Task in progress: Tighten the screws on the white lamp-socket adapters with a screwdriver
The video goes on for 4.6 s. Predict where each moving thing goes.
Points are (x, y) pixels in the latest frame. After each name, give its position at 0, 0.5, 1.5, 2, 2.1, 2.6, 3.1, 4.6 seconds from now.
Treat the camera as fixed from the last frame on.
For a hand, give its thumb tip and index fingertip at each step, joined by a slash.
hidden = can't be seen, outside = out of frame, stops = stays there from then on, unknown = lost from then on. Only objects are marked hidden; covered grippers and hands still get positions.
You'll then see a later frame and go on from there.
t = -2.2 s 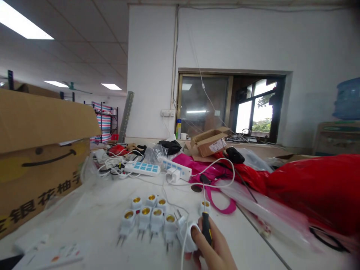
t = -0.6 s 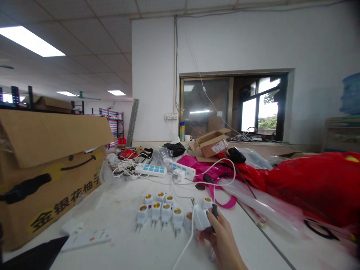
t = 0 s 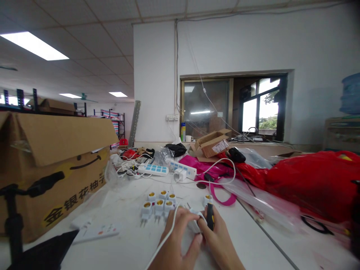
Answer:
black and yellow screwdriver: (210, 210) (209, 214) (203, 218) (202, 219) (202, 219) (212, 223) (201, 219) (190, 216)
white lamp-socket adapter: (194, 222) (195, 228) (193, 230) (190, 231) (190, 233) (191, 250) (192, 259) (190, 254)
right hand: (196, 216)/(203, 220) (193, 218)/(199, 221) (191, 226)/(190, 219) (191, 231)/(190, 220) (190, 232)/(190, 221) (213, 213)/(218, 230) (192, 210)/(201, 218) (184, 214)/(180, 200)

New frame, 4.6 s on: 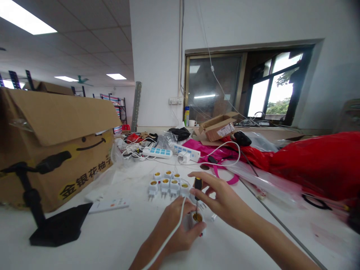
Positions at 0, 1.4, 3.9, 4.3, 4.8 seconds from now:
black and yellow screwdriver: (197, 192) (205, 197) (201, 192) (200, 194) (203, 196)
left hand: (200, 226)/(200, 217) (200, 226)/(199, 214) (195, 240)/(198, 216) (201, 226)/(203, 212) (199, 239)/(203, 217)
right hand: (192, 190)/(187, 178) (203, 194)/(198, 184) (199, 193)/(201, 178) (197, 194)/(197, 190) (204, 195)/(197, 180)

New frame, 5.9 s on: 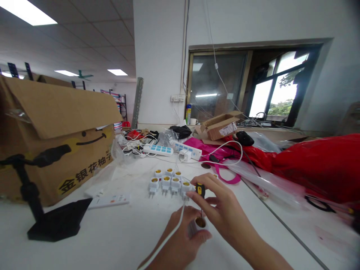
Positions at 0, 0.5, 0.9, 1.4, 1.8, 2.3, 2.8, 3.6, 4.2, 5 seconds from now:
black and yellow screwdriver: (201, 197) (204, 197) (198, 195) (207, 195) (205, 202) (207, 202) (208, 203) (205, 210) stops
left hand: (205, 236)/(205, 215) (204, 235)/(205, 217) (204, 235)/(205, 217) (204, 236)/(204, 216) (204, 235)/(203, 216) (204, 237)/(204, 217) (204, 237)/(203, 217) (204, 236)/(203, 224) (205, 235)/(203, 227) (204, 234)/(203, 228)
right hand: (190, 190)/(189, 187) (198, 190)/(194, 184) (196, 193)/(195, 180) (207, 197)/(204, 195) (201, 195)/(205, 205) (215, 209)/(205, 211) (216, 207)/(204, 204) (213, 207)/(211, 216) (211, 203)/(207, 211) (210, 208)/(204, 211)

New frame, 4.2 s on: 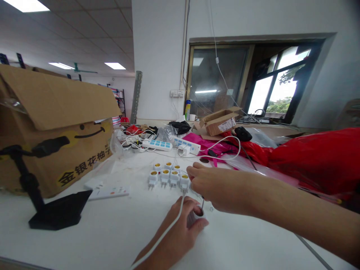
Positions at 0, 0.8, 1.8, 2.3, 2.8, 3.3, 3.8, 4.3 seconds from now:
black and yellow screwdriver: (203, 200) (203, 202) (222, 192) (220, 198) (218, 203) (216, 209) (212, 203) (203, 196)
left hand: (203, 223)/(201, 216) (202, 222)/(201, 217) (201, 222)/(200, 216) (201, 229)/(200, 218) (197, 230)/(200, 208) (200, 231)/(203, 210) (202, 235)/(200, 211) (203, 229)/(201, 213)
right hand: (210, 193)/(205, 200) (208, 198)/(203, 200) (218, 192)/(219, 194) unknown

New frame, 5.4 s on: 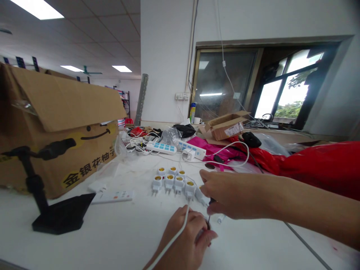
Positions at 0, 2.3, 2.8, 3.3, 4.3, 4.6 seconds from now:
black and yellow screwdriver: (211, 205) hidden (220, 210) (218, 207) (215, 206) (214, 207)

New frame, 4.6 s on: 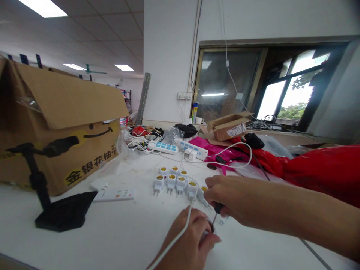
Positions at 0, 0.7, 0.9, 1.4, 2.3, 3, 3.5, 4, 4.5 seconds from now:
black and yellow screwdriver: (218, 208) (215, 210) (218, 206) (221, 213) (214, 221) (215, 216) (215, 219) (215, 217) (215, 221)
left hand: (216, 241)/(213, 238) (213, 240)/(213, 237) (212, 242)/(213, 238) (214, 253)/(214, 240) (211, 246)/(211, 238) (211, 243)/(213, 243) (211, 243)/(213, 242) (211, 247)/(212, 242) (214, 251)/(212, 238)
right hand: (225, 216)/(214, 213) (219, 211)/(215, 208) (225, 213)/(212, 208) (236, 213)/(218, 216) (221, 217)/(219, 219) (221, 214)/(214, 210) (223, 213)/(219, 214) (224, 212)/(217, 212) (228, 220)/(211, 214)

